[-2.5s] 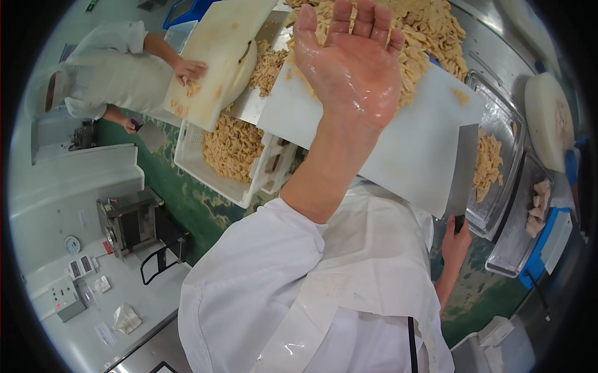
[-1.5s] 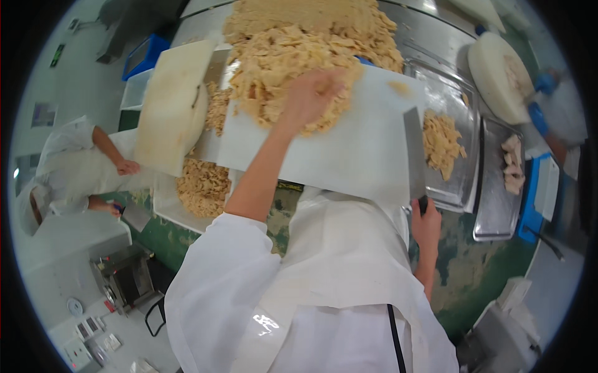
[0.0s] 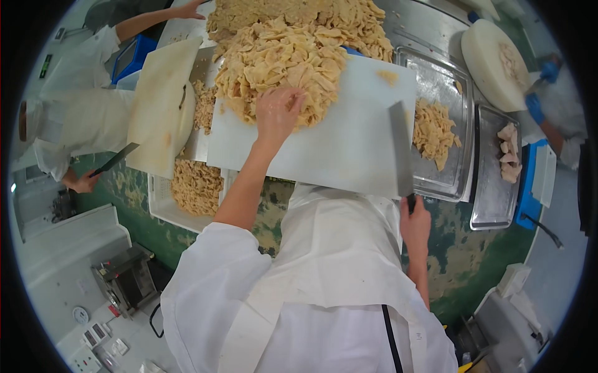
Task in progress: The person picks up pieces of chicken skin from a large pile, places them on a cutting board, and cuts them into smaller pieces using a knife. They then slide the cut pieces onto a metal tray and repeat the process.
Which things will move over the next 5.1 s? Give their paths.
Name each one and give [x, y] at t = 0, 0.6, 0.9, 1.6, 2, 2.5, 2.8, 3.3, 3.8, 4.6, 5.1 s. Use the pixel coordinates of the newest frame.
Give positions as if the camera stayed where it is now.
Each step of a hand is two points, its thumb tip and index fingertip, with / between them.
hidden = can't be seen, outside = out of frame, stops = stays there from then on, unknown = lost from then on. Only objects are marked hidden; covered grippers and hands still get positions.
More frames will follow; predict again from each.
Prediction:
black-handled cleaver: [403, 157] [412, 154] [412, 151] [411, 151] [399, 154] [382, 156] [382, 126] [418, 151] [400, 153] stops
small chicken skin piece: hidden [370, 119] [370, 114] [378, 107] [375, 132] [374, 132] [368, 134] hidden hidden hidden hidden
left hand: [301, 96]/[297, 92] [368, 123]/[366, 113] [366, 115]/[367, 108] [376, 113]/[374, 109] [363, 145]/[367, 142] [363, 139]/[363, 136] [356, 137]/[354, 133] [306, 87]/[305, 79] [327, 70]/[326, 61] [356, 144]/[359, 139] [372, 132]/[371, 129]
right hand: [404, 198]/[410, 201] [411, 196]/[415, 200] [411, 196]/[415, 197] [410, 194]/[415, 197] [404, 200]/[410, 205] [392, 200]/[400, 204] [392, 173]/[400, 175] [416, 194]/[420, 197] [404, 195]/[408, 195] [405, 198]/[410, 201] [406, 195]/[412, 200]

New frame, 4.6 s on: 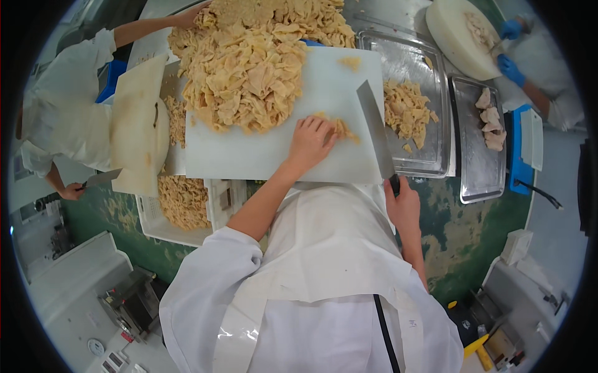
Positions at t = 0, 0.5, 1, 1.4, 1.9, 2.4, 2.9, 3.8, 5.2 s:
black-handled cleaver: [378, 136] [377, 135] [374, 140] [376, 144] [361, 144] [349, 155] [359, 146] [370, 136] [364, 136]
chicken skin strip: [337, 128] [349, 126] [345, 125] [347, 125] [348, 121] [348, 121] [367, 117] hidden hidden
large heap of chicken skin: [253, 48] [253, 48] [253, 48] [253, 48] [253, 48] [253, 48] [253, 48] [253, 48] [263, 33]
left hand: [329, 135]/[332, 129] [344, 120]/[343, 118] [349, 133]/[346, 130] [342, 134]/[340, 130] [308, 126]/[308, 119] [298, 111]/[293, 107] [298, 97]/[295, 88] [256, 81]/[248, 62] [259, 12]/outside
right hand: [386, 182]/[393, 185] [388, 179]/[395, 183] [386, 187]/[394, 192] [385, 190]/[393, 193] [375, 196]/[383, 199] [368, 200]/[375, 201] [374, 194]/[382, 195] [378, 180]/[385, 182] [367, 177]/[374, 185]

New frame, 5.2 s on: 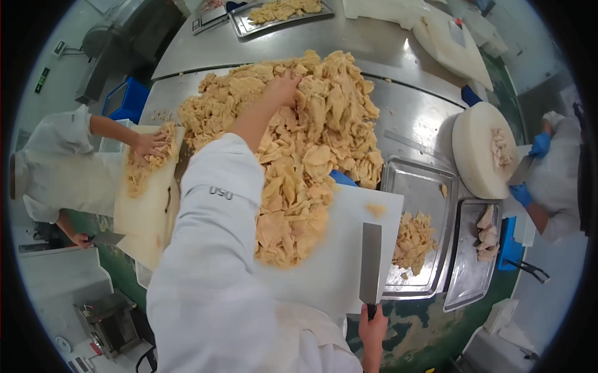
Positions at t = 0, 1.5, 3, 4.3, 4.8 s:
black-handled cleaver: [371, 269] [374, 265] [378, 257] [381, 256] [383, 255]
large heap of chicken skin: [294, 135] [287, 142] [276, 147] [270, 133] [289, 138]
left hand: [294, 107]/[299, 77] [245, 120]/[250, 93] [249, 109]/[240, 104] [360, 106]/[367, 95] [312, 134]/[327, 108]
right hand: [366, 307]/[370, 312] [368, 303]/[373, 305] [371, 296]/[377, 297] [373, 296]/[380, 294] [375, 295]/[381, 293]

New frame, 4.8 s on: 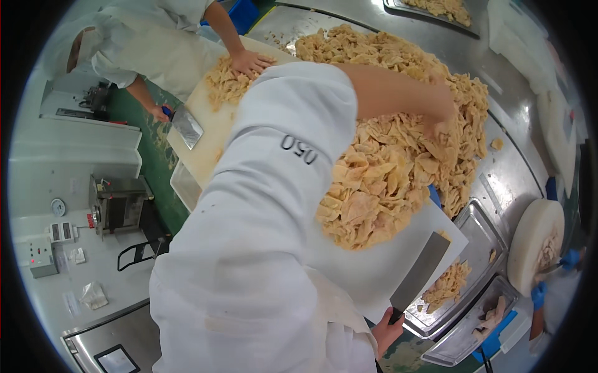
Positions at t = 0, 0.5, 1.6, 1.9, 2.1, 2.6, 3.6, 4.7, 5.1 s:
black-handled cleaver: [418, 276] [417, 274] [413, 274] [408, 279] [407, 278] [412, 277] [408, 270] stops
left hand: [421, 132]/[443, 116] [427, 120]/[438, 122] [400, 122]/[415, 102] [409, 74]/[427, 56] [406, 68]/[413, 59] [386, 89]/[410, 78] [372, 74]/[366, 67] [412, 84]/[440, 55] [380, 100]/[398, 80]
right hand: [391, 309]/[395, 309] [390, 306]/[392, 309] [387, 305]/[389, 312] [383, 308]/[385, 316] [378, 309]/[379, 317] [381, 308]/[384, 313] [383, 303]/[385, 310] stops

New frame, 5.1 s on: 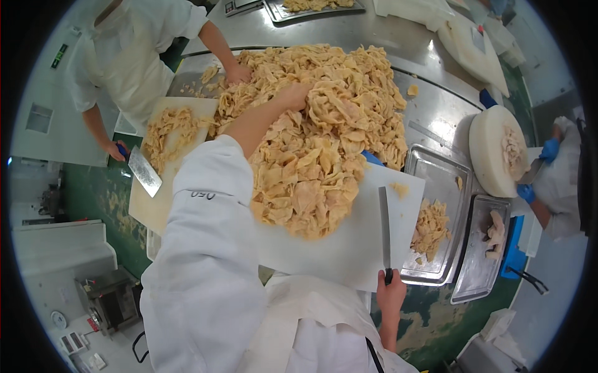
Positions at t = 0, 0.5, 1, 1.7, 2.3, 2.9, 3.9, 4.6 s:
black-handled cleaver: [386, 233] [386, 232] [378, 222] [406, 250] [411, 254] [402, 253] [373, 260] [408, 254]
long chicken skin strip: hidden hidden hidden [391, 218] [386, 226] [374, 228] [392, 231] hidden
left hand: [299, 106]/[307, 83] [309, 161]/[313, 132] [293, 176]/[287, 162] [389, 216]/[384, 207] [367, 232]/[370, 225] [360, 230]/[362, 228] [347, 216]/[345, 212] [385, 222]/[388, 215]
right hand: [382, 272]/[387, 279] [386, 271]/[392, 277] [386, 263]/[394, 264] [399, 285]/[400, 289] [401, 291]/[405, 291] [396, 292]/[401, 293] [374, 300]/[379, 301] [399, 289]/[402, 288]

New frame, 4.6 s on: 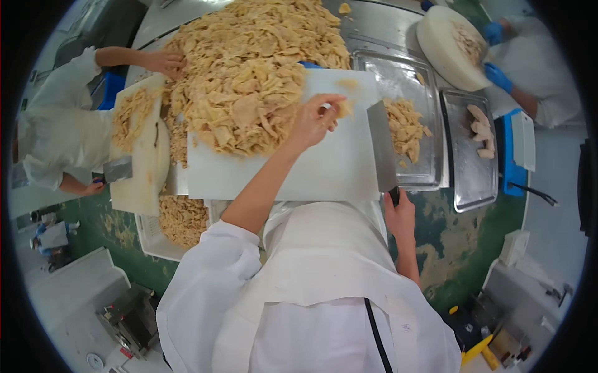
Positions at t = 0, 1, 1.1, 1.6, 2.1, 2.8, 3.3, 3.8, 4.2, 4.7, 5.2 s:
black-handled cleaver: [384, 152] [374, 157] [375, 154] [357, 165] [386, 150] [373, 151] [378, 146] [393, 149] [391, 144] [359, 161] [372, 151]
small chicken skin piece: [343, 109] [335, 135] [338, 135] [354, 126] hidden hidden hidden hidden hidden hidden hidden
chicken skin strip: hidden hidden hidden hidden [332, 88] [343, 125] [351, 122] hidden hidden hidden hidden
chicken skin strip: hidden hidden hidden hidden hidden hidden hidden [348, 120] [357, 129] [374, 128] hidden
chicken skin strip: hidden hidden hidden hidden hidden hidden hidden hidden hidden [323, 126] [341, 129]
left hand: [339, 114]/[341, 106] [331, 146]/[331, 142] [315, 130]/[313, 126] [284, 94]/[278, 89] [322, 88]/[322, 91] [329, 137]/[331, 127] [338, 125]/[338, 110] [343, 127]/[338, 119] [347, 133]/[339, 119] [320, 129]/[318, 124] [328, 143]/[327, 129]
right hand: [387, 193]/[392, 194] [386, 200]/[392, 202] [385, 201]/[391, 204] [376, 207]/[383, 208] [392, 191]/[398, 192] [384, 192]/[390, 194] [388, 191]/[394, 191] [397, 192]/[402, 194] [395, 193]/[400, 195] [376, 205]/[381, 204] [386, 197]/[392, 198]

